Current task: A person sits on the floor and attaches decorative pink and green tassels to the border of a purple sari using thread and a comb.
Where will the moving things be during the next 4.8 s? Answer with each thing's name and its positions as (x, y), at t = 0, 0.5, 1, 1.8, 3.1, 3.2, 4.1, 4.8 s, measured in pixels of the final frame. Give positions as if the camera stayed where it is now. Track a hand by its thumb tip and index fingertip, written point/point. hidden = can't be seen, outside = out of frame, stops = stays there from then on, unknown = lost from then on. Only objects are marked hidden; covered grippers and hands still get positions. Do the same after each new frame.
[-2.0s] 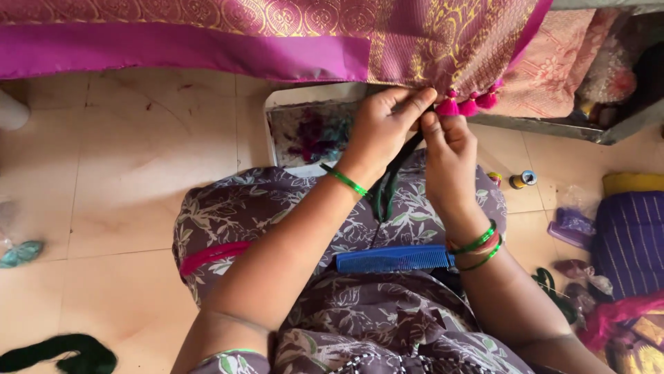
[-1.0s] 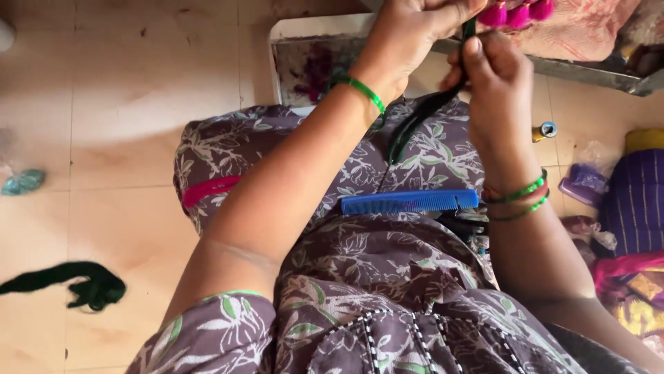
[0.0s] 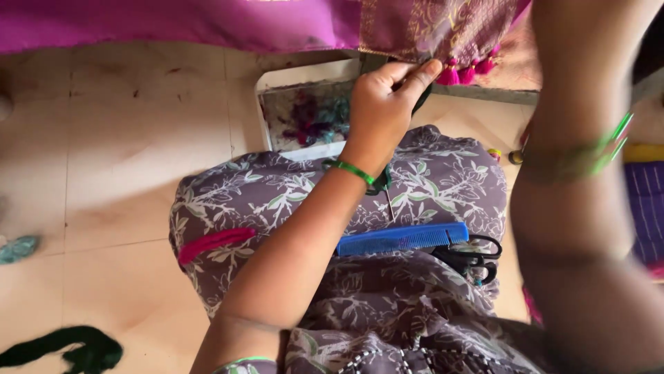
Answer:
purple sari with gold pattern: (353, 23) (344, 14) (342, 15) (341, 12) (320, 14) (320, 13) (314, 11) (331, 9)
dark green thread bundle with needle: (386, 175) (395, 145) (393, 152) (390, 158) (380, 139) (379, 138) (372, 93) (367, 166)
thin gold thread: hidden hidden hidden (409, 118) (413, 67) (406, 64) (398, 61) (402, 67)
left hand: (437, 64)/(434, 69) (410, 62)/(418, 62) (419, 69)/(423, 75) (420, 74)/(427, 80) (413, 79)/(412, 91) (409, 80)/(413, 83) (397, 69)/(391, 62) (394, 77)/(397, 71)
right hand: (534, 1)/(512, 10) (558, 98)/(535, 94) (534, 94)/(536, 89) (434, 151)/(444, 102) (448, 59)/(425, 50) (441, 54)/(425, 40) (386, 52)/(395, 49) (443, 99)/(427, 91)

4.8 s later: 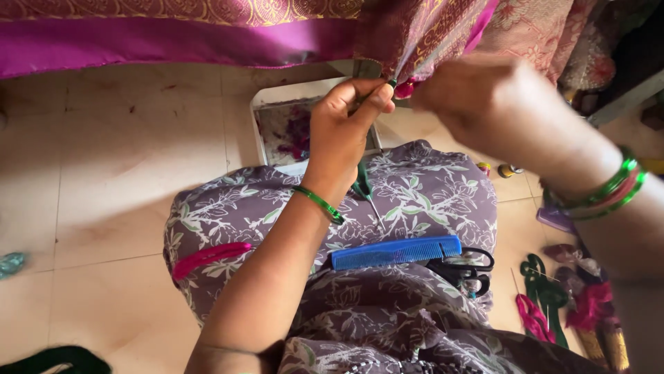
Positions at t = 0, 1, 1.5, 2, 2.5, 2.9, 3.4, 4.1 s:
purple sari with gold pattern: (327, 29) (324, 26) (326, 27) (326, 22) (324, 28) (320, 25) (318, 28) (316, 37)
dark green thread bundle with needle: (362, 177) (372, 140) (365, 99) (378, 84) (372, 103) (395, 110) (387, 125) (376, 98)
left hand: (387, 92)/(389, 86) (389, 90)/(392, 83) (393, 91)/(391, 87) (390, 80)/(385, 73) (401, 92)/(394, 81) (403, 87)/(389, 85) (397, 91)/(388, 90) (413, 91)/(411, 86)
right hand: (433, 113)/(418, 106) (407, 95)/(408, 73) (429, 86)/(425, 85) (404, 64)/(394, 59) (418, 78)/(414, 79) (415, 77)/(411, 80) (417, 81)/(414, 84) (424, 93)/(426, 83)

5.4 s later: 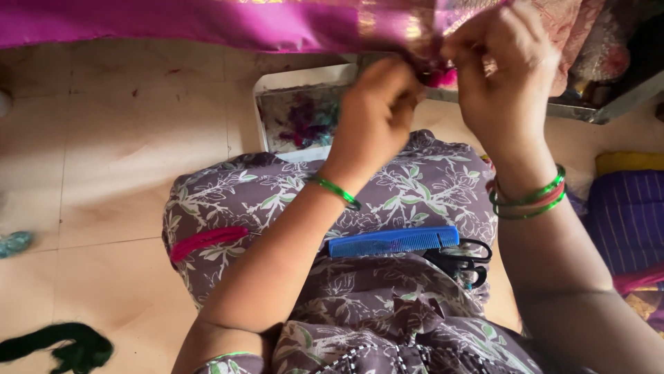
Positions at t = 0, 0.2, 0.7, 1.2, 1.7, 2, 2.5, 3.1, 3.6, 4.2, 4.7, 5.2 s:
dark green thread bundle with needle: (402, 100) (405, 102) (409, 96) (414, 90) (398, 75) (397, 85) (399, 105) (390, 120) (409, 100) (384, 136) (395, 75) (389, 68)
black-handled scissors: (450, 262) (450, 262) (450, 262) (450, 262) (450, 262) (450, 262) (450, 262) (450, 262) (450, 262) (450, 262) (436, 265) (424, 255)
blue plastic comb: (393, 242) (393, 242) (393, 242) (393, 242) (393, 242) (393, 242) (393, 242) (393, 242) (393, 242) (393, 242) (393, 242) (382, 230)
thin gold thread: hidden hidden hidden (426, 70) (417, 66) (415, 57) (411, 41) (415, 62) (417, 78) (415, 82) (404, 77) (399, 68)
left hand: (419, 89)/(414, 91) (425, 96)/(422, 92) (409, 70)/(449, 40) (419, 66)/(407, 68) (427, 61)/(414, 64) (435, 80)/(428, 70) (410, 65)/(410, 64) (422, 67)/(419, 66) (394, 55)/(385, 60) (409, 104)/(409, 99) (402, 97)/(396, 95) (397, 91)/(391, 88)
right hand: (455, 52)/(457, 58) (453, 41)/(464, 44) (438, 88)/(437, 79) (449, 74)/(440, 69) (439, 87)/(440, 81) (452, 68)/(453, 60) (436, 62)/(418, 54) (436, 78)/(437, 65) (445, 65)/(457, 67) (423, 135)/(423, 135) (445, 271)/(426, 241) (447, 238)/(437, 224)

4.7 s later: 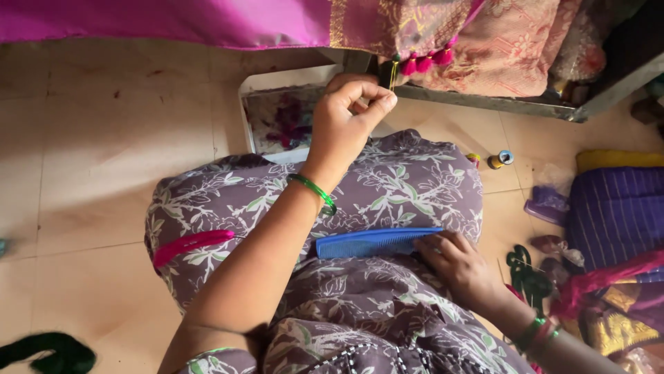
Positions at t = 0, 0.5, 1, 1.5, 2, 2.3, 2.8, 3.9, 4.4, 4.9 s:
purple sari with gold pattern: (306, 23) (306, 23) (306, 23) (306, 23) outside outside (325, 5) stops
dark green thread bundle with needle: (385, 75) (378, 68) (387, 60) (373, 129) (367, 102) (375, 101) (375, 110) (365, 185) (318, 146) (318, 168)
black-handled scissors: (427, 264) (415, 254) (461, 265) (477, 171) (495, 157) (513, 121) (482, 77) (443, 256) stops
blue plastic comb: (379, 243) (372, 231) (398, 232) stops
thin gold thread: (393, 77) (388, 68) (388, 62) (389, 77) hidden hidden hidden hidden hidden hidden
left hand: (392, 97)/(386, 95) (387, 91)/(381, 88) (387, 68)/(382, 75) (376, 88)/(371, 89) (376, 44)/(364, 42) (396, 65)/(392, 67) (384, 79)/(391, 80) (368, 172)/(378, 178) (305, 112)/(328, 112) (306, 103)/(331, 101)
right hand: (436, 270)/(417, 240) (438, 236)/(428, 223) (493, 283)/(479, 261) (502, 225)/(501, 214) (502, 208)/(518, 197) (514, 185)/(541, 155) (495, 146)/(526, 107) (432, 215)/(414, 193) (375, 186)/(366, 165) (341, 227)/(322, 208)

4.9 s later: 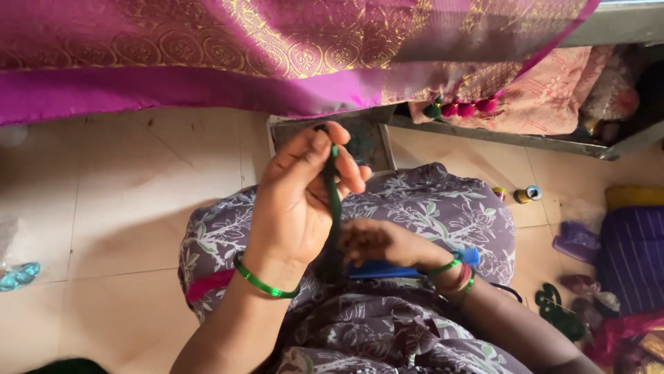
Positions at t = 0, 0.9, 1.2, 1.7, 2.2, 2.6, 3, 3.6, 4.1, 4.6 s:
dark green thread bundle with needle: (333, 203) (402, 142) (359, 178) (359, 167) (371, 167) (396, 162) (414, 176) (446, 159) (450, 163) (399, 175)
left hand: (323, 144)/(346, 142) (357, 167)/(350, 147) (360, 163)/(358, 161) (364, 170)/(352, 124) (376, 177)/(382, 155) (329, 178)/(326, 187) (354, 188)/(346, 149) (379, 190)/(368, 193) (370, 148)/(358, 125) (408, 101)/(421, 106)
right hand: (354, 254)/(336, 235) (381, 168)/(375, 160) (367, 189)/(355, 178) (370, 178)/(364, 166) (381, 170)/(384, 165) (536, 117)/(533, 115) (474, 141)/(474, 134) (570, 110)/(571, 114) (438, 158)/(433, 149) (427, 144)/(420, 146)

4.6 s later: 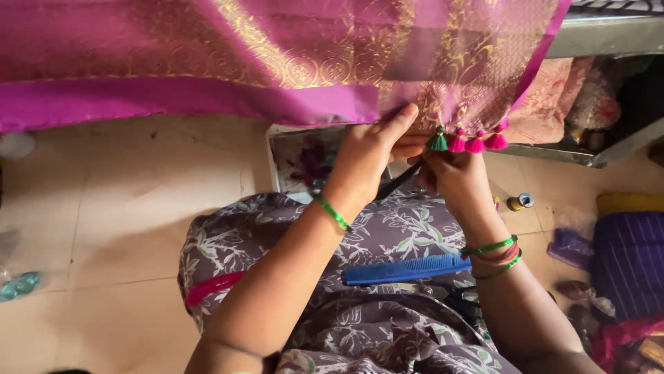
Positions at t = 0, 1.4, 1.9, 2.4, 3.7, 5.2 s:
purple sari with gold pattern: (337, 60) (353, 66) (350, 76) (347, 86) (342, 73) (344, 83)
dark green thread bundle with needle: (399, 181) hidden hidden hidden hidden (421, 140)
left hand: (407, 110)/(419, 114) (419, 153)/(424, 157) (417, 151)/(421, 160) (439, 123)/(446, 151) (415, 127)/(418, 137) (424, 115)/(437, 133)
right hand: (426, 151)/(420, 153) (432, 158)/(432, 156) (436, 155)/(435, 149) (429, 151)/(427, 148) (454, 111)/(461, 96) (463, 102)/(471, 104)

